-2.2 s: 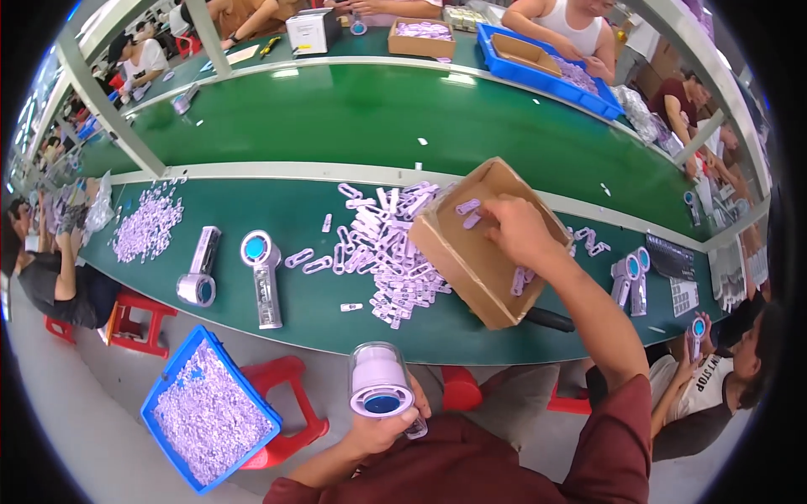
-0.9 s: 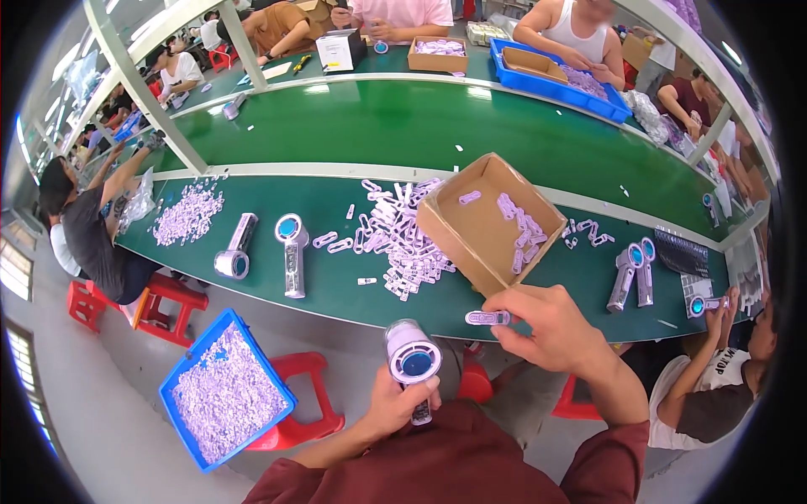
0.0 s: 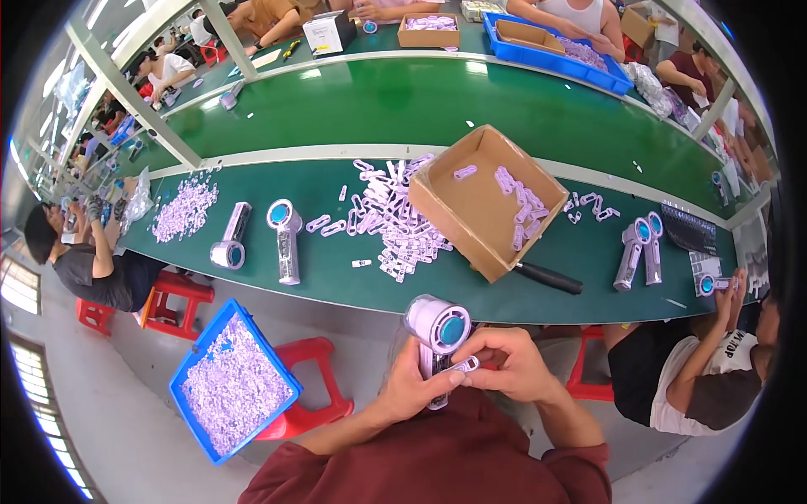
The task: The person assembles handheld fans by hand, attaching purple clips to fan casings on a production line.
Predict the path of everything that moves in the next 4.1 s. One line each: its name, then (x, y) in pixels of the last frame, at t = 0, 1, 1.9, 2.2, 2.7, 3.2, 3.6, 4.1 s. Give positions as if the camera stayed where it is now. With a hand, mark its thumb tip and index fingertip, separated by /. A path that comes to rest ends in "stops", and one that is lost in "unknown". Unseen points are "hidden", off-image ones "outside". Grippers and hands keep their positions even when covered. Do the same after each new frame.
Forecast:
lilac handheld fan with blue center: (436, 340) (436, 344) (452, 340) (455, 347) (453, 353) (456, 359) (451, 355) (463, 357)
small purple plastic clip: (463, 367) (458, 371) (471, 366) (474, 373) (465, 380) (465, 384) (460, 383) (465, 390)
left hand: (460, 372)/(446, 331) (432, 356)/(436, 332) (467, 384)/(455, 339) (467, 390)/(456, 342) (457, 389)/(449, 346) (459, 392)/(446, 352) (458, 390)/(444, 353) (469, 401)/(460, 353)
right hand: (465, 377)/(458, 357) (462, 375)/(463, 352) (472, 375)/(476, 357) (479, 379)/(478, 363) (470, 382)/(473, 371) (468, 386)/(475, 377) (464, 384)/(472, 378) (479, 397)/(465, 343)

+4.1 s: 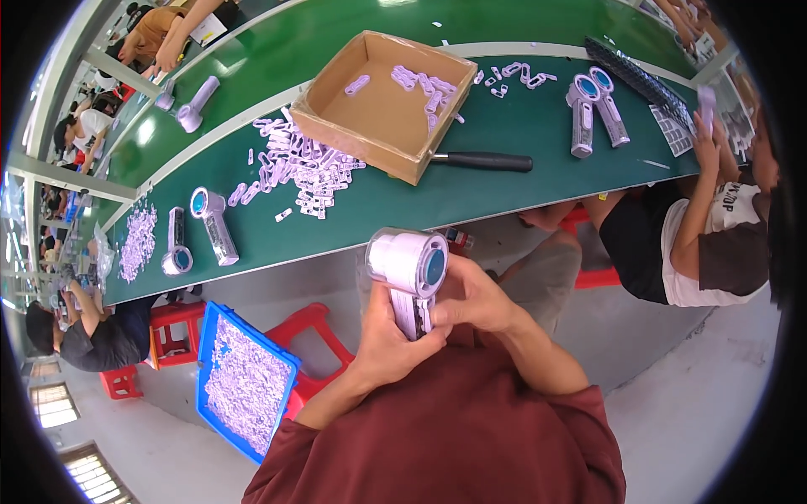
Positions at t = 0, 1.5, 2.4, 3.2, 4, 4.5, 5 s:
lilac handheld fan with blue center: (410, 277) (403, 281) (421, 280) (618, 170) (634, 129) (630, 123) (631, 123)
left hand: (438, 324)/(410, 273) (427, 310)/(424, 289) (386, 293)/(425, 277) (300, 211)/(281, 202) (324, 210)/(304, 195) (323, 203)/(303, 191) (322, 202)/(302, 191)
right hand: (433, 319)/(407, 260) (437, 271)/(396, 262) (415, 299)/(405, 265) (594, 194)/(619, 175) (634, 146)/(648, 130) (619, 148)/(638, 126) (618, 148)/(631, 128)

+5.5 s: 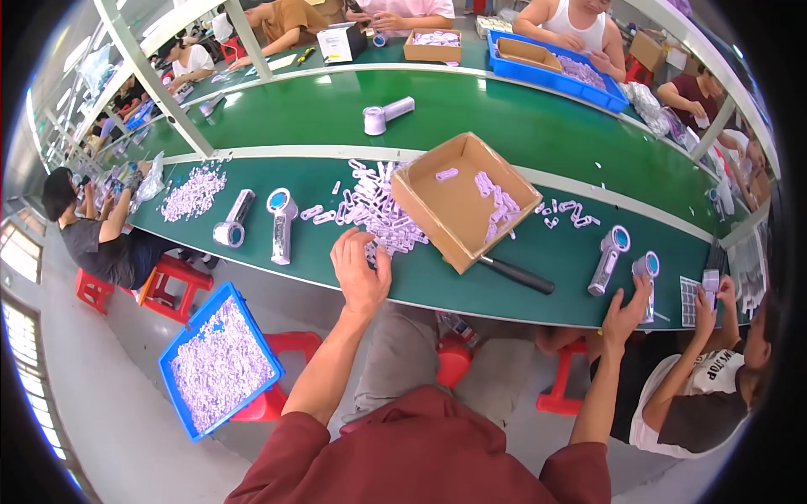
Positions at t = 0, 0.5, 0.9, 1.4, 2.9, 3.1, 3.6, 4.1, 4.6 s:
lilac handheld fan with blue center: (385, 116) (385, 116) (385, 116) (385, 116) (405, 105) (380, 76) (364, 326) (366, 332) (403, 321)
left hand: (380, 249)/(372, 237) (379, 246)/(372, 236) (379, 248)/(374, 239) (375, 244)/(369, 235) (378, 272)/(376, 263) (377, 271)/(373, 260) (382, 325)/(393, 325) (384, 342)/(389, 349) (405, 343)/(399, 329)

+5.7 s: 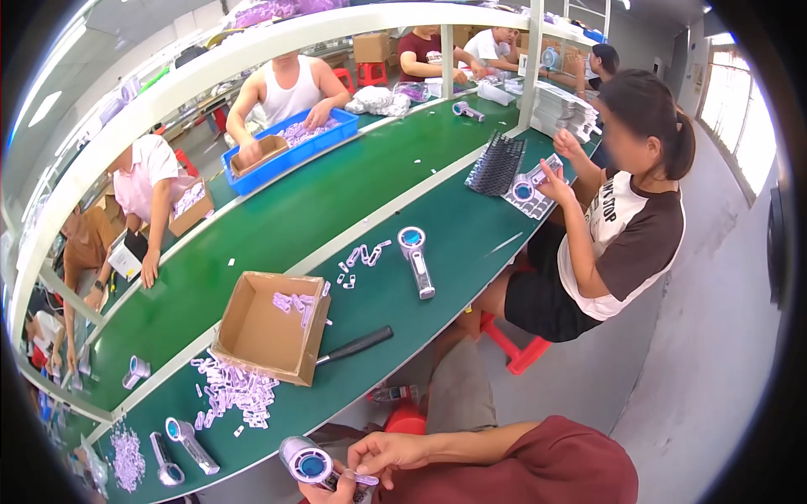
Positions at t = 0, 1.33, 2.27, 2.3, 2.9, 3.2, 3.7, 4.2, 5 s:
lilac handheld fan with blue center: (317, 467) (334, 435) (339, 455) (338, 455) (334, 457) (334, 460) (338, 453) (360, 454) (351, 457)
small purple plastic clip: (362, 479) (358, 450) (357, 464) (358, 464) (353, 467) (350, 469) (352, 468) (368, 479) (358, 479)
left hand: (349, 469)/(319, 452) (360, 453)/(320, 433) (369, 478)/(322, 450) (369, 477)/(321, 450) (363, 478)/(306, 451) (359, 475)/(293, 457) (370, 470)/(302, 451) (386, 476)/(339, 446) (382, 474)/(335, 447)
right hand: (357, 472)/(352, 475) (370, 450)/(358, 444) (368, 463)/(362, 455) (368, 463)/(363, 455) (363, 464)/(360, 457) (360, 466)/(360, 460) (361, 462)/(360, 456) (373, 477)/(334, 452) (366, 479)/(337, 448)

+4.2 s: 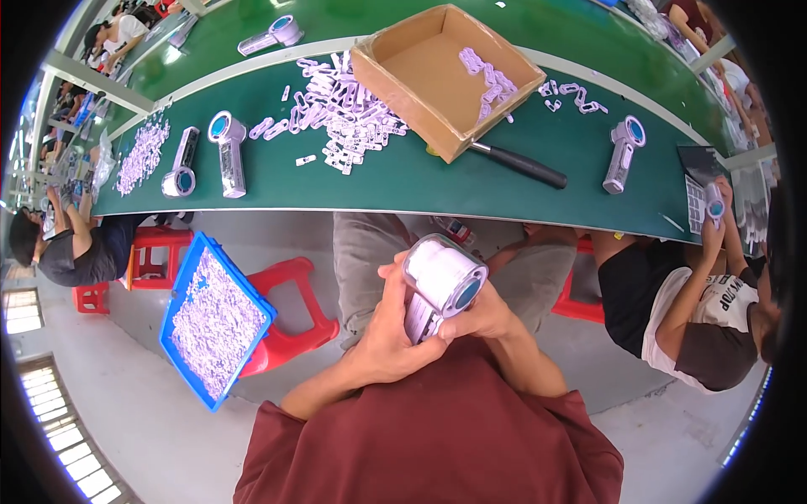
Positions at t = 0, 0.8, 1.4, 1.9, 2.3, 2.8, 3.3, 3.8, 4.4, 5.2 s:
lilac handheld fan with blue center: (440, 287) (432, 285) (417, 279) (428, 259) (424, 273) (415, 270) (396, 286) (411, 282) (413, 318) (438, 330)
small purple plastic clip: (432, 326) (428, 322) (423, 319) (430, 295) (426, 314) (424, 300) (424, 306) (424, 312) hidden hidden
left hand: (440, 329)/(425, 260) (448, 330)/(422, 259) (387, 324)/(416, 248) (458, 346)/(433, 257) (451, 338)/(434, 277) (413, 308)/(434, 258) (428, 310)/(430, 288) (396, 302)/(442, 270) (423, 353)/(421, 280) (455, 352)/(458, 307)
right hand: (436, 325)/(411, 262) (432, 326)/(418, 260) (411, 344)/(398, 295) (413, 320)/(399, 281) (403, 332)/(399, 292) (415, 318)/(400, 290) (408, 336)/(387, 291) (414, 332)/(393, 302) (427, 358)/(407, 346) (410, 381)/(403, 341)

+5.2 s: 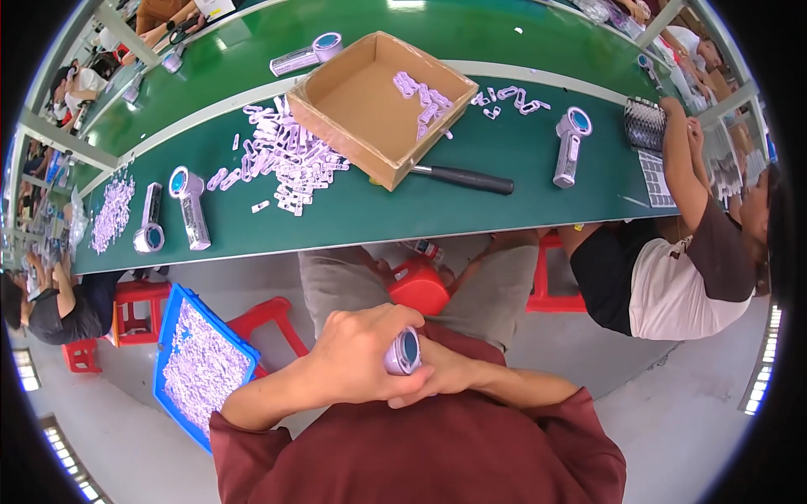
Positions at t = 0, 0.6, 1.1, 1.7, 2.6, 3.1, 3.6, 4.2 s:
lilac handheld fan with blue center: (403, 352) (402, 345) (627, 180) (608, 145) stops
lilac handheld fan with blue center: (309, 54) (309, 54) (309, 54) (309, 54) outside (360, 330) (372, 309) (378, 305)
left hand: (424, 370)/(419, 327) (427, 368)/(426, 296) (295, 258)/(279, 239) (274, 211)/(260, 196) (274, 207)/(263, 198) (384, 316)/(401, 279) (387, 337)/(391, 304) (388, 336)/(396, 305)
right hand: (389, 403)/(376, 366) (390, 370)/(374, 337) (629, 181)/(626, 177) (605, 104)/(612, 84) (372, 12)/(369, 1) (405, 290)/(385, 282) (394, 87)/(398, 68) (410, 86)/(415, 86)

